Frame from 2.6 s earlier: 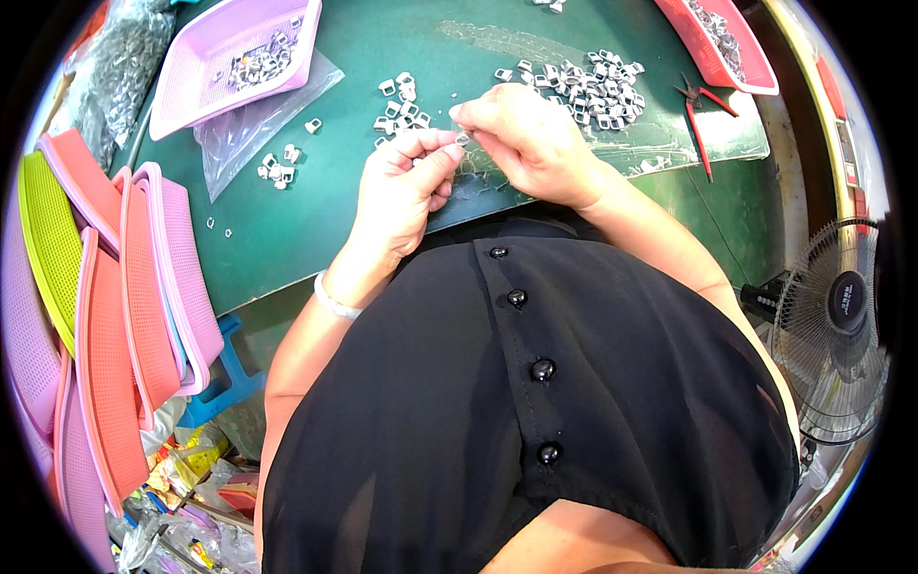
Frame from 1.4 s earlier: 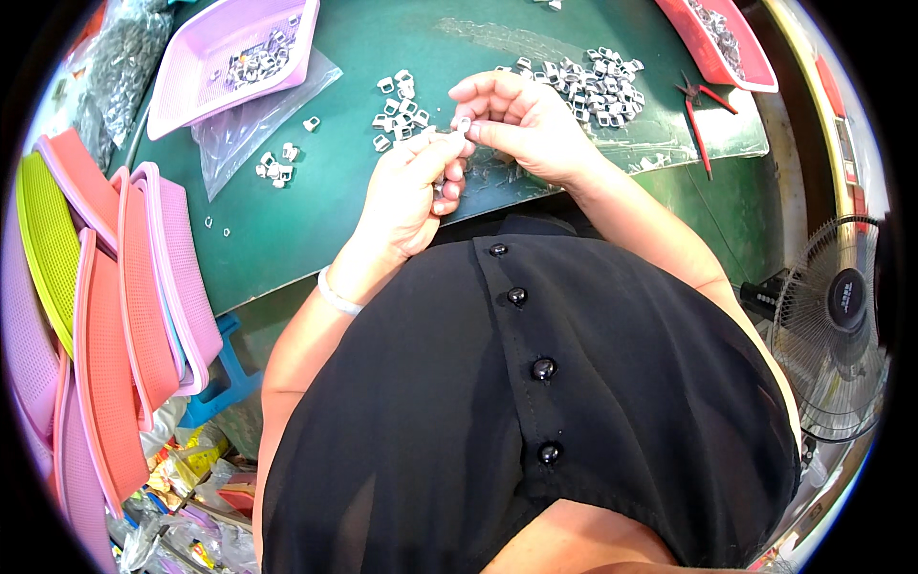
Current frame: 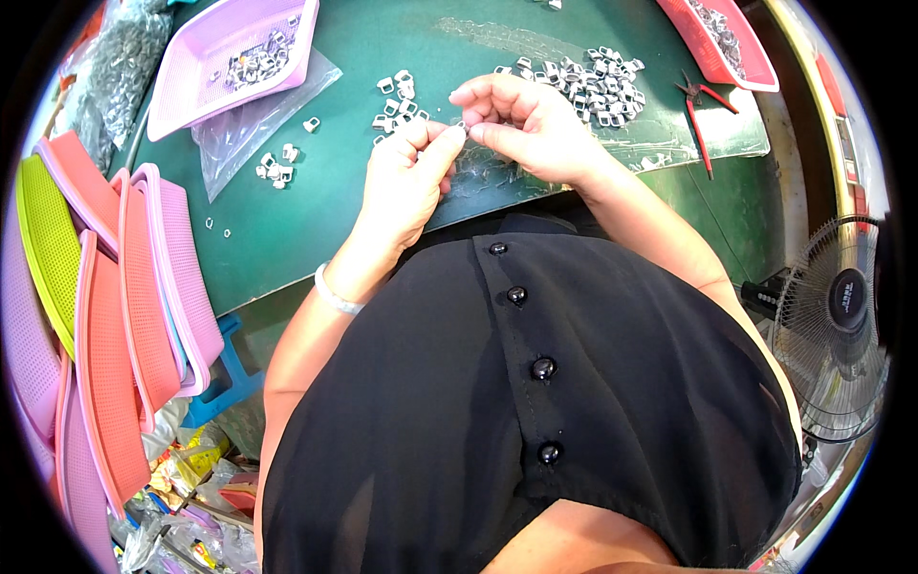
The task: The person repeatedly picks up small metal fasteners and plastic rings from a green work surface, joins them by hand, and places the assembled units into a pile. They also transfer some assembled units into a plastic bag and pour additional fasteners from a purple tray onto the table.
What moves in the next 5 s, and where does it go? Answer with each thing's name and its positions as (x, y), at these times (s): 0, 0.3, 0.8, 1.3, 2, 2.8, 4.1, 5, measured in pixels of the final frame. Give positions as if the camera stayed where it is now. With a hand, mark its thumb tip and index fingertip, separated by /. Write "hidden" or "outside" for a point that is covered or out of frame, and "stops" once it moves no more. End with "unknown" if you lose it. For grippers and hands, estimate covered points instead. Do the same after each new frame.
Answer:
small silver metal fastener: (465, 126) (446, 126) (322, 130) (293, 154) hidden hidden hidden hidden
handful of silver fasteners: hidden (425, 176) (347, 177) (287, 182) (298, 168) hidden hidden hidden
left hand: (456, 131)/(462, 145) (433, 125)/(452, 149) (315, 130)/(326, 139) (297, 165)/(289, 167) (312, 169)/(296, 147) (315, 154)/(300, 137) (447, 154)/(433, 145) (448, 153)/(432, 146)
right hand: (475, 128)/(455, 103) (476, 121)/(456, 104) (463, 125)/(451, 107) (443, 146)/(441, 123) (457, 126)/(461, 116) (433, 121)/(418, 105) (460, 133)/(440, 109) (465, 142)/(445, 117)

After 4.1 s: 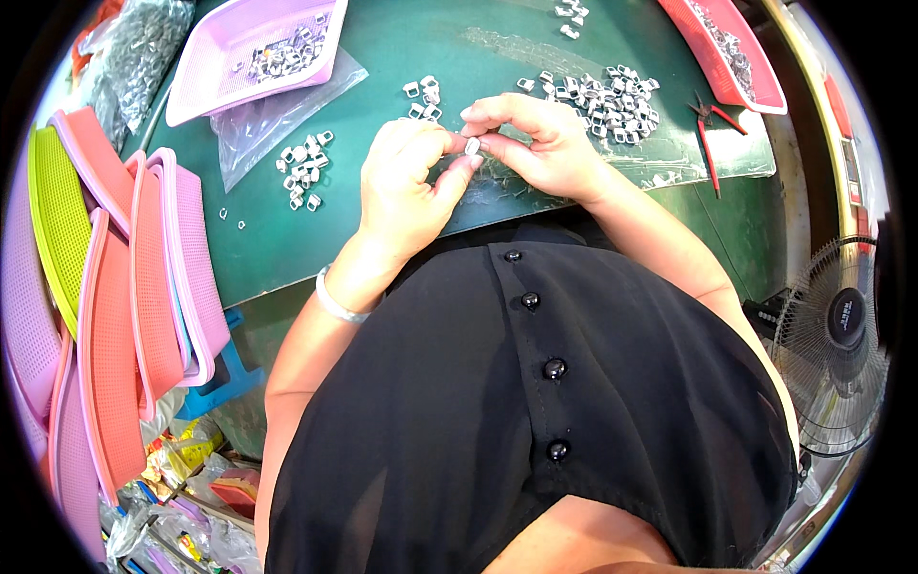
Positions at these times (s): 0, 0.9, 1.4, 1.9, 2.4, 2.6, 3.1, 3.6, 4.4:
small silver metal fastener: (472, 146) (470, 145) (465, 147) (464, 148) (466, 151) (462, 153) (406, 174) hidden hidden
small silver metal fastener: hidden hidden hidden hidden hidden hidden hidden (435, 118) (460, 136)
left hand: (470, 161)/(457, 151) (471, 160)/(457, 152) (468, 162)/(459, 150) (469, 160)/(465, 151) (469, 165)/(467, 147) (466, 165)/(467, 144) (409, 172)/(416, 152) (412, 157)/(422, 147) (446, 147)/(454, 145)
right hand: (484, 141)/(467, 116) (488, 150)/(471, 125) (486, 154)/(465, 122) (483, 158)/(465, 128) (487, 159)/(465, 118) (482, 160)/(458, 123) (447, 129)/(434, 114) (444, 116)/(437, 115) (467, 128)/(456, 137)

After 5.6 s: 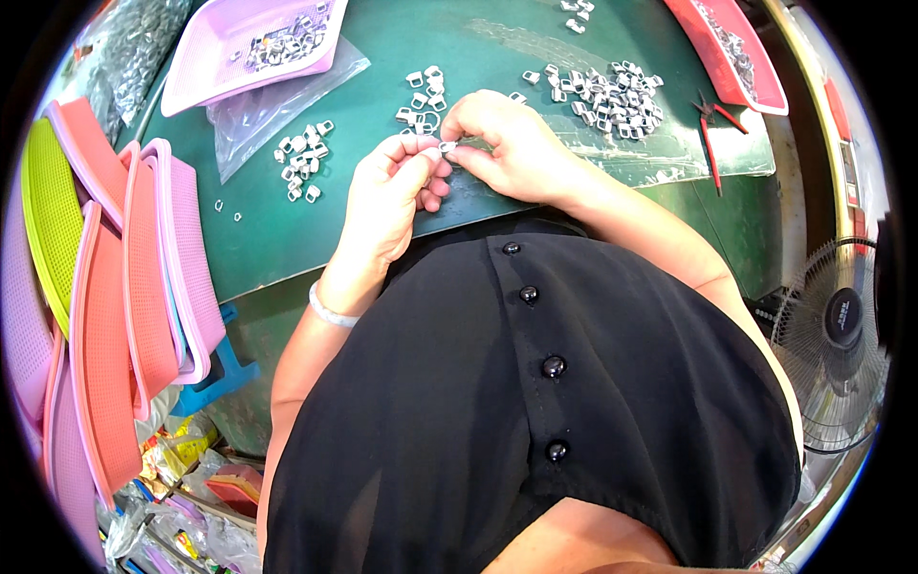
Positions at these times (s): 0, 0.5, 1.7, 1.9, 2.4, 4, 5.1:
small silver metal fastener: (448, 146) (452, 150) (469, 153) (471, 161) (468, 164) (395, 160) hidden
left hand: (432, 149)/(439, 145) (439, 154)/(442, 150) (466, 166)/(458, 158) (465, 178)/(460, 169) (462, 178)/(461, 168) (377, 156)/(394, 164) (396, 149)/(404, 145)
right hand: (456, 154)/(452, 139) (460, 157)/(445, 126) (481, 158)/(457, 116) (485, 160)/(456, 126) (485, 160)/(453, 128) (445, 129)/(433, 112) (434, 131)/(430, 120)

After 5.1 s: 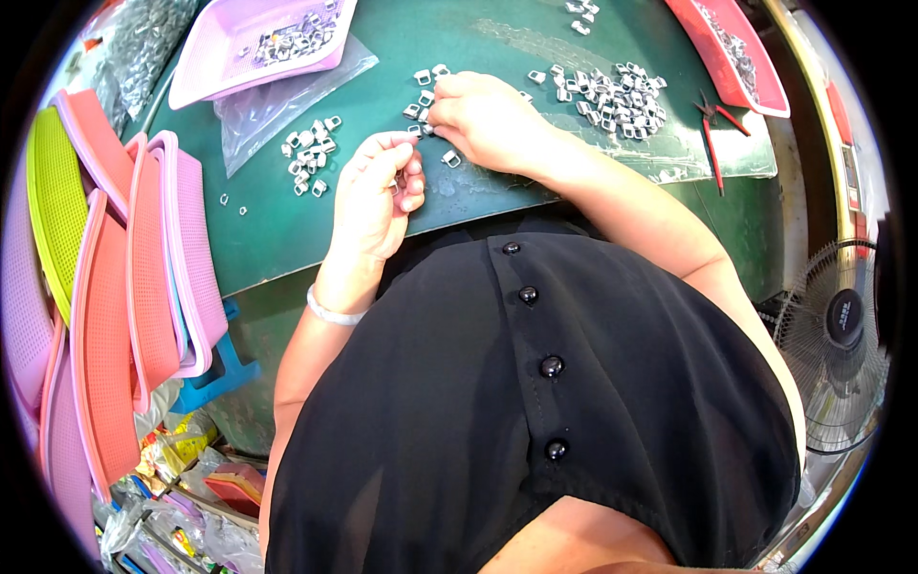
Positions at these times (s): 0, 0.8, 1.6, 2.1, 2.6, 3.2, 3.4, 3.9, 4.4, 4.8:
small silver metal fastener: (427, 129) (461, 140) (469, 147) (476, 145) (476, 144) (469, 145) (468, 147) (469, 151) (466, 141) (454, 141)
left hand: (403, 145)/(411, 142) (449, 146)/(448, 147) (461, 153)/(460, 152) (466, 149)/(460, 159) (469, 148)/(470, 158) (455, 145)/(461, 152) (456, 145)/(461, 154) (458, 148)/(464, 155) (452, 147)/(459, 159) (460, 138)/(468, 156)
right hand: (440, 129)/(436, 117) (467, 134)/(453, 135) (477, 137)/(467, 141) (475, 141)/(463, 145) (480, 136)/(465, 137) (480, 164)/(454, 140) (479, 163)/(454, 139) (479, 164)/(454, 138) (473, 160)/(465, 144) (476, 160)/(474, 137)

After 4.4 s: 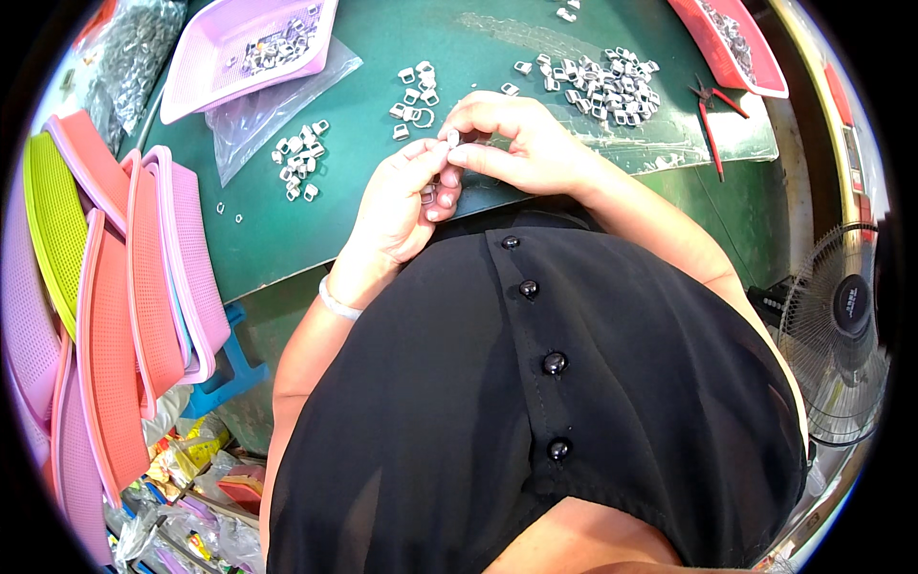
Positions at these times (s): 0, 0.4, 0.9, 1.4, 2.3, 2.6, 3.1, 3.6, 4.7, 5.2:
small silver metal fastener: (427, 197) (421, 192) (414, 185) (386, 180) hidden hidden hidden hidden hidden hidden
small silver metal fastener: (427, 187) (421, 179) (412, 170) hidden hidden hidden hidden hidden hidden hidden
small silver metal fastener: (452, 138) (440, 139) (425, 140) (385, 163) hidden hidden hidden hidden hidden hidden
small silver metal fastener: hidden hidden hidden hidden (448, 143) (462, 142) (540, 71) hidden hidden hidden
thin silver ring: (423, 118) (423, 118) (423, 118) (423, 118) (423, 118) (423, 118) (423, 118) (423, 118) (267, 193) (230, 225)
left hand: (438, 144)/(446, 156) (446, 135)/(455, 152) (406, 134)/(432, 146) (374, 135)/(399, 136) (437, 148)/(440, 150) (449, 152)/(451, 154) (419, 152)/(429, 158) (404, 153)/(415, 160) (271, 196)/(272, 195) (242, 211)/(229, 203)
right hand: (459, 156)/(450, 141) (463, 156)/(460, 132) (470, 146)/(461, 123) (441, 163)/(439, 143) (456, 148)/(445, 119) (470, 148)/(455, 110) (535, 78)/(531, 64) (439, 122)/(433, 110) (428, 109)/(416, 98) (414, 108)/(406, 104)

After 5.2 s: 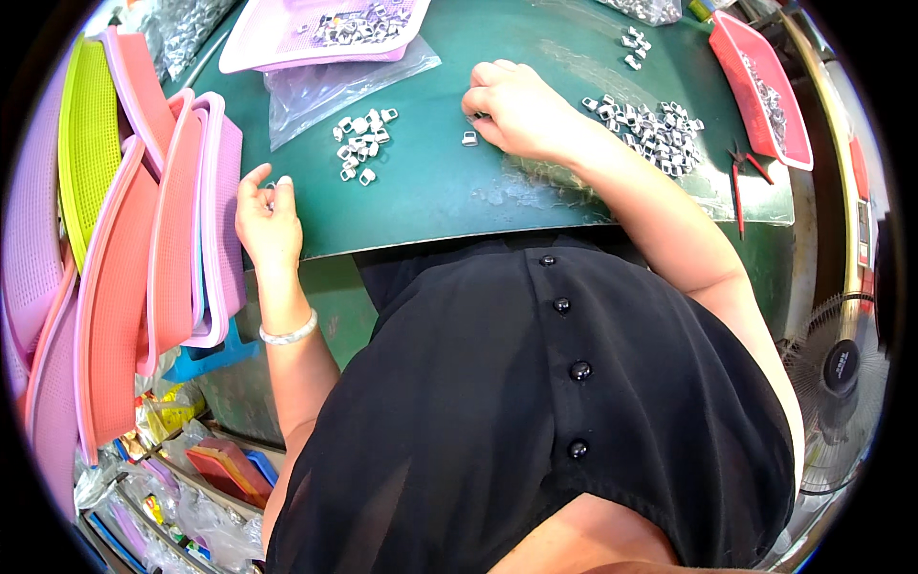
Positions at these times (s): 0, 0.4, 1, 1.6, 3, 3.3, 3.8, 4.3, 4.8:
small silver metal fastener: (469, 138) (469, 138) (469, 138) (469, 138) (513, 154) (529, 163) (537, 169) (534, 163) (539, 160)
left hand: (285, 180)/(272, 169) (398, 154)/(395, 142) (451, 151)/(446, 140) (452, 150)/(448, 141) (506, 172)/(501, 162) (518, 175)/(516, 168) (524, 171)/(527, 161) (527, 172)/(530, 165) (537, 175)/(534, 168)
right hand: (482, 118)/(474, 112) (487, 120)/(476, 112) (488, 125)/(481, 117) (500, 140)/(489, 127) (528, 155)/(519, 144) (541, 166)/(530, 154) (551, 177)/(550, 159) (553, 175)/(554, 160) (556, 170)/(556, 157)

